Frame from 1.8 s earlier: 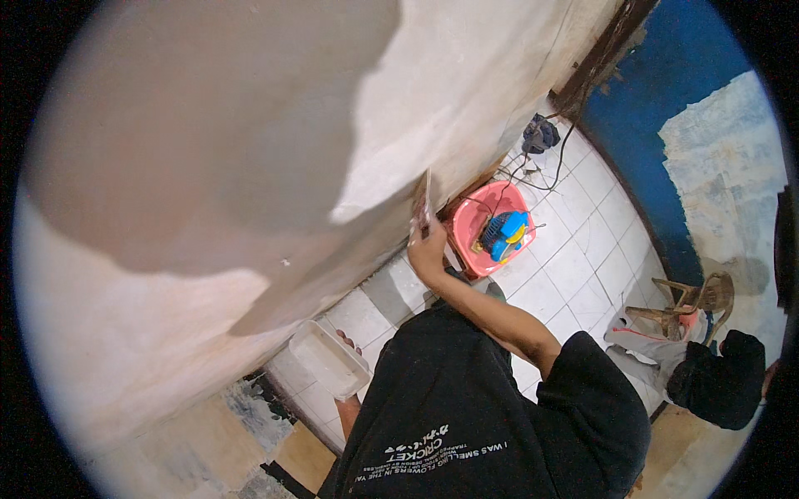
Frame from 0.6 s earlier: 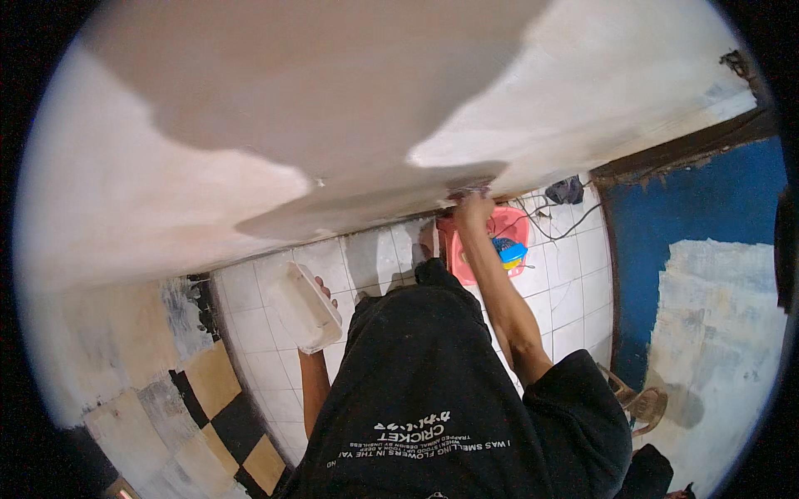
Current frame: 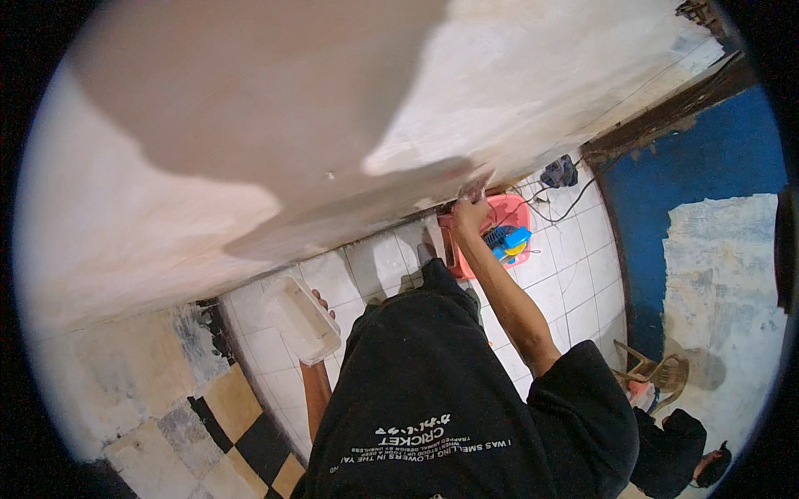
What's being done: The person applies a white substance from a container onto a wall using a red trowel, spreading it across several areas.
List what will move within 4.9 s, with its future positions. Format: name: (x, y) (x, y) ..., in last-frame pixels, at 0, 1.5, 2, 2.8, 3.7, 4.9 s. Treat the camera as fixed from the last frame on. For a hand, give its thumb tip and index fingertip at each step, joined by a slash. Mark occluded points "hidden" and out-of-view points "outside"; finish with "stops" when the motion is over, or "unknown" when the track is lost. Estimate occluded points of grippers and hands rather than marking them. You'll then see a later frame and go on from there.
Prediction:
red plastic trowel: (476, 186) (449, 174) (554, 117) (249, 202) outside (127, 94)
white rectangular plastic container: (302, 321) (297, 334) (290, 333) (281, 337) (280, 315) (275, 336)
left hand: (285, 315)/(304, 292) (274, 334)/(290, 305) (270, 331)/(284, 307) (265, 337)/(280, 310) (261, 308)/(284, 288) (258, 333)/(268, 315)
right hand: (459, 200)/(461, 188) (450, 165)/(441, 163) (570, 147)/(575, 121) (274, 223)/(283, 199) outside (155, 160)/(111, 131)

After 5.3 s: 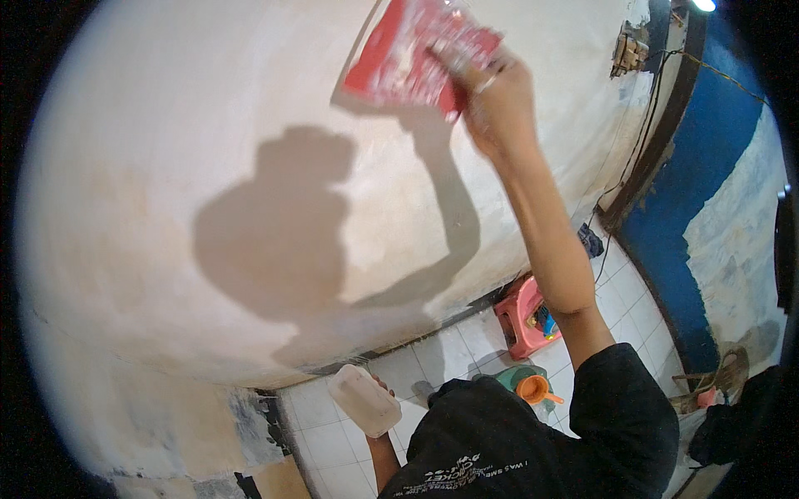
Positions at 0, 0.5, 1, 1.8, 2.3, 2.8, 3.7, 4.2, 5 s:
red plastic trowel: (415, 56) (544, 219) (419, 83) (412, 121) (502, 166) (360, 317) (426, 247) (409, 236) (278, 328)
white rectangular plastic container: (365, 400) (369, 395) (369, 397) (344, 397) (329, 394) (319, 420) (296, 449) (300, 448) (295, 456)
left hand: (348, 397)/(360, 376) (352, 394)/(365, 373) (354, 388)/(371, 374) (324, 393)/(340, 372) (312, 393)/(328, 373) (302, 419)/(318, 400) (285, 451)/(299, 430) (285, 447)/(304, 426) (277, 447)/(293, 438)
right hand: (444, 52)/(438, 50) (550, 209)/(551, 208) (416, 139)/(409, 100) (417, 175)/(404, 137) (477, 198)/(483, 161) (376, 325)/(372, 311) (430, 259)/(431, 250) (417, 239)/(418, 243) (287, 337)/(283, 326)

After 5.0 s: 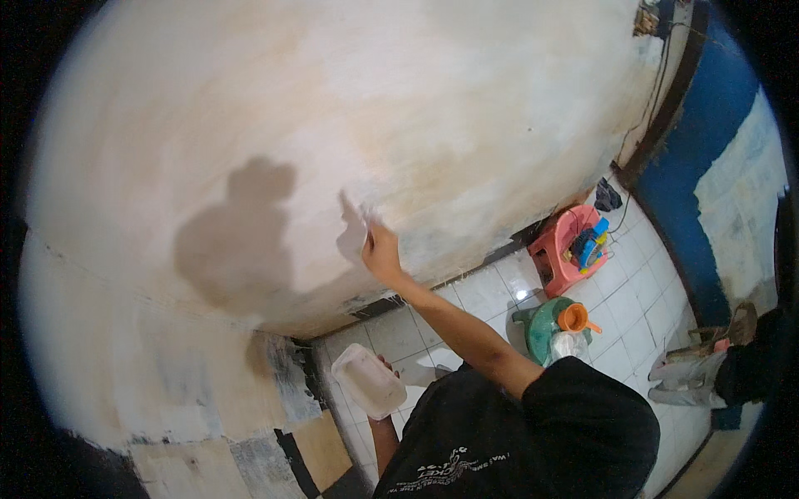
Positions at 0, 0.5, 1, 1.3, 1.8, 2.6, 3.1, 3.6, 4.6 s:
red plastic trowel: (366, 222) (400, 313) (451, 342) (446, 367) (417, 383) (374, 386) (385, 379) (412, 332) (439, 261)
white rectangular plastic container: (368, 380) (383, 360) (420, 358) (449, 368) (430, 370) (396, 374) (381, 376) (393, 339) (337, 379)
left hand: (347, 373)/(366, 359) (358, 367)/(377, 340) (398, 356)/(415, 332) (422, 369)/(434, 343) (394, 372)/(417, 345) (366, 365)/(393, 350) (347, 362)/(374, 348) (370, 337)/(391, 326) (324, 377)/(335, 357)
right hand: (376, 232)/(372, 220) (423, 310)/(416, 303) (463, 336)/(457, 314) (460, 366)/(449, 344) (429, 379)/(419, 362) (388, 383)/(381, 367) (393, 372)/(395, 360) (431, 334)/(426, 326) (445, 248)/(440, 246)

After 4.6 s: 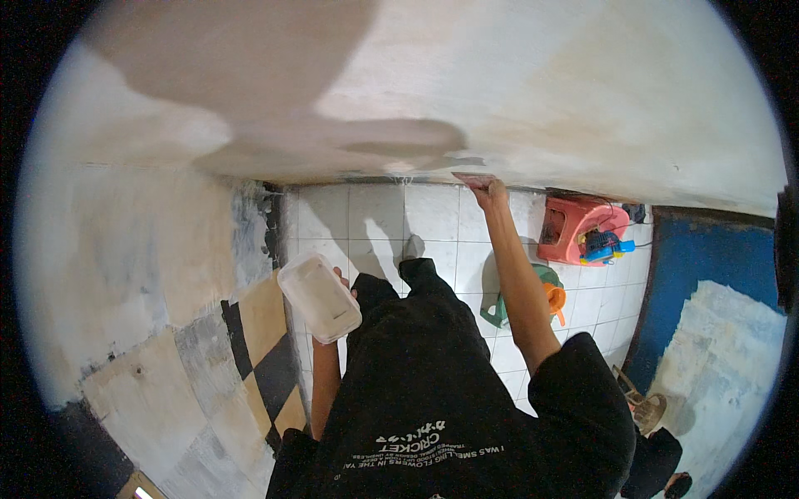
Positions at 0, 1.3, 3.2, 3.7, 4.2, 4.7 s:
red plastic trowel: (474, 181) (495, 162) (465, 164) (501, 164) (486, 191) (530, 174)
white rectangular plastic container: (320, 297) (311, 299) (309, 321) (306, 312) stops
left hand: (304, 290)/(323, 267) (294, 294)/(317, 271) (291, 318)/(314, 294) (290, 309)/(311, 286) stops
right hand: (488, 172)/(483, 165) (499, 160)/(494, 158) (478, 169)/(474, 161) (507, 159)/(501, 152) (492, 182)/(487, 173) (538, 185)/(533, 172)

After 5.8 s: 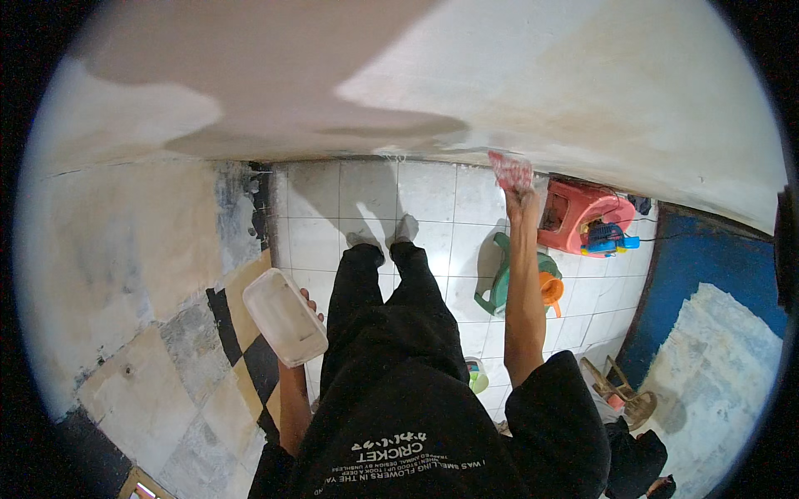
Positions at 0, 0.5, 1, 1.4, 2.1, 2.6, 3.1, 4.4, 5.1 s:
red plastic trowel: (512, 172) (520, 166) (520, 163) (515, 161) (502, 158) (493, 159) (523, 185) (531, 157) (545, 171)
white rectangular plastic container: (285, 317) (285, 312) (285, 307) (286, 308) (289, 305) (284, 310) (286, 295) (288, 293) (287, 305)
right hand: (520, 178)/(517, 168) (533, 168)/(528, 158) (524, 161)/(518, 152) (524, 166)/(521, 156) (510, 161)/(507, 153) (504, 158)/(497, 153) (534, 182)/(529, 172) (539, 165)/(535, 156) (542, 184)/(547, 172)

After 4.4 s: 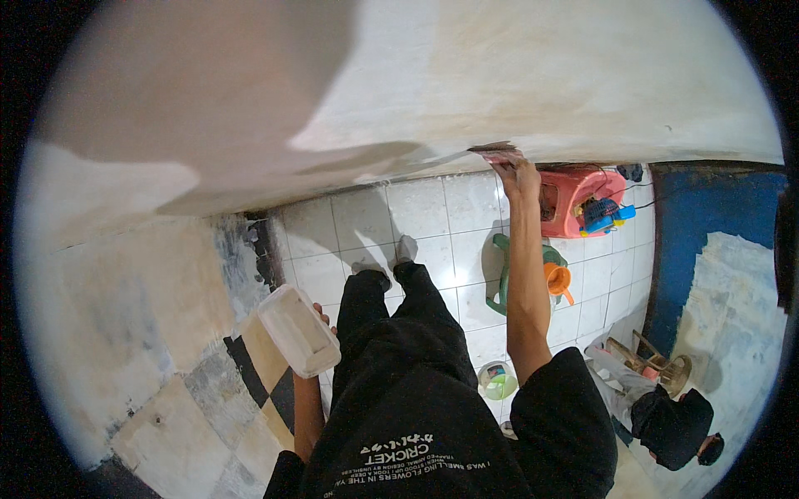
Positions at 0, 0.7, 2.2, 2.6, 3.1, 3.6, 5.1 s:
red plastic trowel: (498, 153) (515, 163) (484, 173) (482, 178) (450, 157) (430, 183) (442, 176)
white rectangular plastic container: (298, 329) (300, 341) (299, 336) (304, 340) (299, 351) (303, 357) (320, 346)
left hand: (282, 328)/(301, 304) (285, 339)/(302, 314) (284, 331)/(304, 309) (288, 336)/(305, 313) (282, 352)/(296, 325) (287, 356)/(305, 328) (304, 341)/(317, 311)
right hand: (508, 158)/(502, 151) (516, 176)/(518, 163) (497, 162)/(487, 159) (494, 174)/(487, 166) (461, 149)/(449, 149) (441, 173)/(434, 168) (455, 160)/(450, 153)

